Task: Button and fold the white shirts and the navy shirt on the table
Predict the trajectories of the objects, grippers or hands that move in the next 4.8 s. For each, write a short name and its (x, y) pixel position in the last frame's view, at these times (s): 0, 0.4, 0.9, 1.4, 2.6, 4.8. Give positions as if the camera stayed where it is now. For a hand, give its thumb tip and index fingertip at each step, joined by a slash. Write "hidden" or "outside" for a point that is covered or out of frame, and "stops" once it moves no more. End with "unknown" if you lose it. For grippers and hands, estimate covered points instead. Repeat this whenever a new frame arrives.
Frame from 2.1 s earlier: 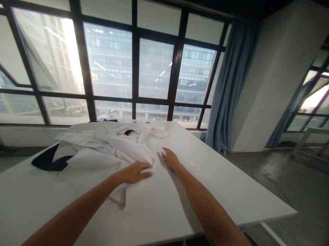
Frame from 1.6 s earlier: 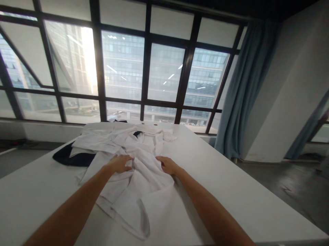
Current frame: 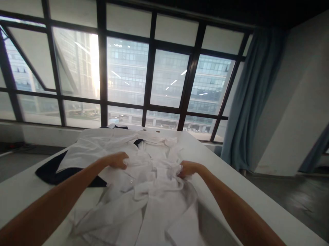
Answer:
white button-up shirt: (147, 195) (121, 158) (105, 155) (100, 161) (95, 161) hidden
right hand: (181, 178)/(179, 175) (162, 129)/(163, 126) (148, 163)/(146, 158) (167, 189)/(166, 190) (169, 190)/(166, 191) unknown

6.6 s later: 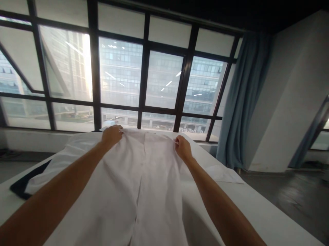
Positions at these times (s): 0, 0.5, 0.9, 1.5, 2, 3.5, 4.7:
white button-up shirt: (141, 184) (141, 207) (142, 209) (147, 205) (150, 182) (147, 216) (148, 228)
left hand: (121, 133)/(122, 129) (133, 180)/(133, 179) (117, 244)/(126, 218) (129, 245)/(129, 232) (106, 206)/(112, 204) (67, 225)/(79, 212) outside/(144, 242)
right hand: (177, 144)/(174, 141) (160, 179)/(160, 174) (166, 196)/(165, 188) (175, 227)/(172, 212) (178, 205)/(173, 198) (217, 205)/(199, 196) outside/(159, 236)

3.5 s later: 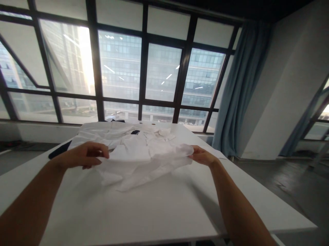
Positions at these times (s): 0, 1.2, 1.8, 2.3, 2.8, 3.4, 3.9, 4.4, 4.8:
white button-up shirt: (147, 159) (147, 165) (148, 165) (148, 163) (150, 160) (150, 162) (147, 155) (146, 162) (152, 178)
left hand: (102, 159)/(106, 158) (140, 179)/(145, 174) (111, 163)/(117, 161) (112, 173)/(112, 173) (124, 157)/(125, 160) (130, 169)/(132, 160) (106, 147)/(107, 146) (96, 140)/(106, 142) (131, 200)/(131, 192)
right hand: (191, 155)/(182, 154) (159, 175)/(155, 173) (188, 179)/(175, 164) (177, 182)/(171, 178) (175, 155)/(178, 158) (171, 157)/(174, 155) (182, 152)/(183, 152) (203, 139)/(188, 142) (173, 175)/(172, 175)

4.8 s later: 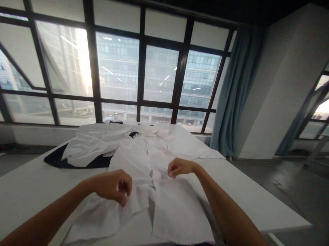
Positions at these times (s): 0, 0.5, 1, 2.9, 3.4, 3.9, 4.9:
white button-up shirt: (149, 181) (145, 171) (144, 172) (152, 180) (151, 176) (147, 170) (150, 165)
left hand: (128, 204)/(129, 196) (131, 176)/(131, 182) (130, 160)/(128, 168) (113, 150)/(112, 148) (96, 147)/(95, 148) unknown
right hand: (170, 177)/(170, 178) (159, 182)/(158, 182) (158, 177)/(165, 183) unknown

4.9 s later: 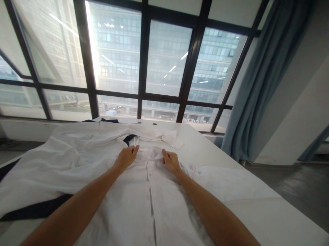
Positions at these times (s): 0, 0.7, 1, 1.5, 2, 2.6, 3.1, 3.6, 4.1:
white button-up shirt: (149, 202) (148, 211) (148, 214) (149, 217) (148, 217) (148, 217) (148, 217) (148, 213) (150, 212)
left hand: (138, 147)/(135, 154) (135, 159)/(135, 152) (137, 159)/(136, 153) (135, 157)/(134, 153) (137, 165)/(137, 150) (134, 159)/(141, 158) (136, 158)/(139, 156) (129, 154)/(134, 153) (154, 162)/(153, 164)
right hand: (163, 149)/(163, 161) (158, 156)/(158, 153) (160, 153)/(159, 158) (165, 155)/(162, 153) (155, 158)/(154, 154) (159, 154)/(156, 152) (144, 167)/(146, 166) (164, 160)/(160, 158) (163, 161)/(159, 157)

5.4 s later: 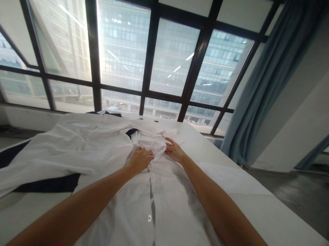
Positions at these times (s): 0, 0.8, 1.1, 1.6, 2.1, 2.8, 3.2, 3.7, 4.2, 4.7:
white button-up shirt: (149, 202) (149, 201) (149, 201) (148, 200) (147, 185) (149, 201) (149, 211) (151, 206) (150, 216) (152, 213)
left hand: (154, 157)/(152, 156) (153, 160)/(153, 160) (152, 161)/(154, 160) (143, 149)/(144, 141) (136, 145)/(137, 140) (144, 163)/(142, 152) (148, 171)/(148, 173) (155, 167)/(149, 173) (154, 168)/(151, 174) (155, 169)/(152, 175)
right hand: (165, 147)/(166, 139) (166, 153)/(157, 151) (164, 153)/(159, 153) (163, 154)/(162, 151) (164, 144)/(164, 139) (165, 160)/(167, 157) (154, 173)/(156, 173) (155, 168)/(156, 172) (154, 169)/(156, 174) (157, 170)/(156, 172)

